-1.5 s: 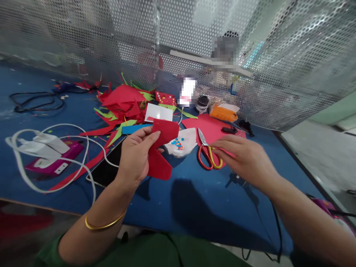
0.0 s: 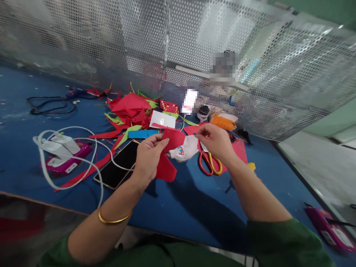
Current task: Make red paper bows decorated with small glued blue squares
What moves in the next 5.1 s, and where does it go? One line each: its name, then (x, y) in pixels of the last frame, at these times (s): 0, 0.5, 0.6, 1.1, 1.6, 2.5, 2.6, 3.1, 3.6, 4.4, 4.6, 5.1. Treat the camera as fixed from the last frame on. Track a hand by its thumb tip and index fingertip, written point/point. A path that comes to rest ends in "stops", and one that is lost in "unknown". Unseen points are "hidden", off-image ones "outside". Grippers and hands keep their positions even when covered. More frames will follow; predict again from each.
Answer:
red paper bow cutout: (167, 151) (202, 163) (205, 164) (208, 166) (208, 167) (209, 169) (209, 169) (208, 170) (203, 173) stops
small blue square: hidden (223, 158) (225, 160) (224, 158) (221, 162) (214, 166) (213, 165) (219, 164) (219, 165) (213, 162) stops
left hand: (173, 139)/(170, 137) (211, 153)/(206, 151) (215, 155)/(210, 153) (213, 163)/(200, 159) (213, 163)/(213, 161) (214, 164)/(212, 167) (214, 164)/(212, 168) (214, 166)/(212, 170) (214, 166)/(213, 162) (215, 169)/(217, 168) (217, 167)/(217, 168) (216, 165)/(215, 169)
right hand: (198, 135)/(198, 138) (222, 160)/(225, 163) (224, 160)/(227, 163) (223, 159)/(226, 162) (222, 162)/(223, 164) (217, 165)/(217, 168) (216, 165)/(216, 169) (220, 163)/(221, 166) (221, 163)/(221, 166) (215, 161)/(216, 163) (216, 162)/(217, 165) (216, 162)/(217, 166)

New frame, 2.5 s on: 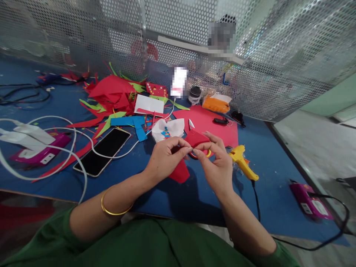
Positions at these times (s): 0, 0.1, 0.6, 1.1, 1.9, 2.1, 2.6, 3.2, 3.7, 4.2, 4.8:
red paper bow cutout: (187, 154) (187, 153) (187, 155) (181, 158) (181, 161) (181, 161) (181, 161) (178, 156) (175, 161) stops
small blue square: (192, 150) (192, 149) (199, 148) (198, 148) (193, 146) (192, 146) (192, 147) (188, 140) (186, 143) (185, 145) (185, 147)
left hand: (192, 148)/(190, 152) (192, 148)/(191, 152) (193, 150)/(191, 154) (193, 150)/(192, 146) (193, 153)/(196, 152) (194, 151)/(196, 152) (194, 149)/(194, 153) (190, 143)/(187, 145) (190, 142)/(185, 147) (190, 138)/(183, 149) (191, 148)/(184, 150)
right hand: (196, 148)/(196, 152) (195, 149)/(196, 153) (200, 147)/(201, 150) (200, 147)/(200, 150) (195, 145)/(196, 147) (195, 145)/(197, 149) (195, 146)/(197, 150) (198, 146)/(202, 138) (195, 151)/(200, 139) (195, 151)/(200, 140) (193, 153)/(198, 142)

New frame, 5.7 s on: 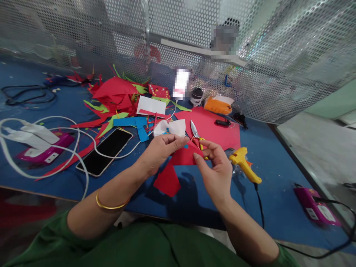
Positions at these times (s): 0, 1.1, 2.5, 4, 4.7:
yellow hot glue gun: (244, 164) (244, 164) (245, 158) (206, 163) (206, 163)
red paper bow cutout: (175, 163) (178, 162) (174, 154) (166, 150) (165, 150)
small blue square: (186, 147) (190, 143) (186, 136) (177, 130) (178, 131)
left hand: (190, 138)/(185, 147) (179, 131)/(177, 130) (186, 145)/(183, 147) (177, 139)/(176, 142) (177, 139)/(176, 142)
right hand: (196, 154)/(200, 143) (200, 151)/(204, 142) (246, 166)/(250, 157) (196, 165)/(199, 162) (195, 164)/(199, 162)

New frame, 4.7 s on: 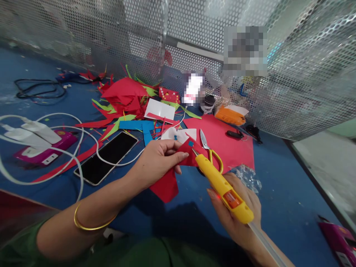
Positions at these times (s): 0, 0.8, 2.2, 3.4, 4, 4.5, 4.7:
yellow hot glue gun: (222, 186) (223, 187) (221, 187) (266, 164) (252, 175) (258, 171) (258, 171)
red paper bow cutout: (175, 165) (176, 164) (176, 164) (175, 163) (156, 148) (154, 141) (154, 142)
small blue square: (191, 144) (191, 144) (191, 144) (187, 143) (165, 123) (156, 116) (158, 118)
left hand: (189, 153)/(188, 157) (190, 154)/(189, 157) (189, 154)/(189, 157) (188, 153)/(184, 153) (166, 134)/(165, 133) (162, 127)/(159, 128) (163, 128)/(161, 129)
right hand: (210, 188)/(215, 185) (210, 187)/(216, 187) (210, 189)/(217, 192) (256, 170)/(259, 169) (253, 181)/(260, 177) (184, 142)/(182, 144) (180, 142)/(179, 144)

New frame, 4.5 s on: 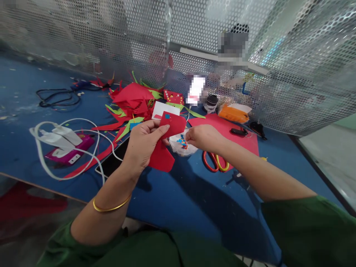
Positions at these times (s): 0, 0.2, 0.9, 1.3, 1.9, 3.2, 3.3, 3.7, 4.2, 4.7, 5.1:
red paper bow cutout: (166, 139) (166, 140) (166, 141) (169, 144) (192, 152) (200, 158) (200, 158) (201, 159) (199, 158) (194, 166) (196, 169)
small blue square: (167, 116) (169, 118) (170, 119) (175, 123) (204, 135) (210, 140) (210, 141) (212, 142) (211, 142) (205, 148) (210, 154)
small blue square: hidden hidden hidden (198, 127) (217, 148) (207, 158) (206, 157) (206, 159) (218, 156) (213, 159) (212, 159)
left hand: (173, 126)/(169, 127) (174, 127)/(171, 128) (174, 128)/(172, 129) (179, 131)/(176, 132) (203, 144)/(201, 145) (207, 160)/(202, 160) (207, 160)/(202, 160) (207, 161)/(204, 162) (206, 160)/(202, 162) (208, 159)/(203, 153) (214, 165)/(209, 168)
right hand: (191, 139)/(189, 142) (187, 140)/(186, 142) (185, 141)/(184, 144) (198, 126)/(196, 129) (219, 147)/(216, 147) (211, 159)/(207, 158) (211, 160)/(207, 159) (210, 158)/(209, 161) (220, 156)/(219, 158) (217, 159)/(217, 163) (216, 160)/(215, 164)

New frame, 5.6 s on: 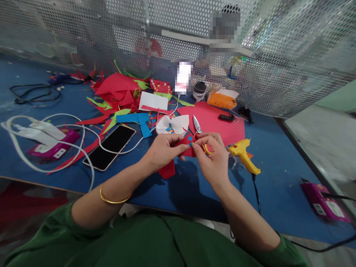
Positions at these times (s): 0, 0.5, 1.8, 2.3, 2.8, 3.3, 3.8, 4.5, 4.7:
yellow hot glue gun: (244, 155) (244, 155) (244, 155) (244, 155) (244, 155) (241, 152) (229, 157) (205, 168) (204, 168)
red paper bow cutout: (177, 153) (175, 151) (174, 151) (174, 150) (172, 148) stops
small blue square: (190, 139) (185, 135) (183, 138) (184, 136) (181, 131) (182, 132) (181, 131) stops
small blue square: (191, 144) (187, 141) (185, 143) (185, 142) (183, 136) (183, 138) (182, 137) stops
left hand: (192, 146)/(188, 152) (188, 143)/(187, 145) (187, 145)/(185, 143) (187, 145)/(185, 144) (183, 144)/(178, 146) (185, 147)/(179, 147) (184, 145)/(178, 148) (182, 143)/(180, 146) (182, 143)/(180, 146)
right hand: (195, 143)/(195, 147) (198, 140)/(203, 134) (192, 146)/(195, 138) (193, 145)/(197, 138) (227, 141)/(233, 130) (243, 160)/(245, 158) unknown

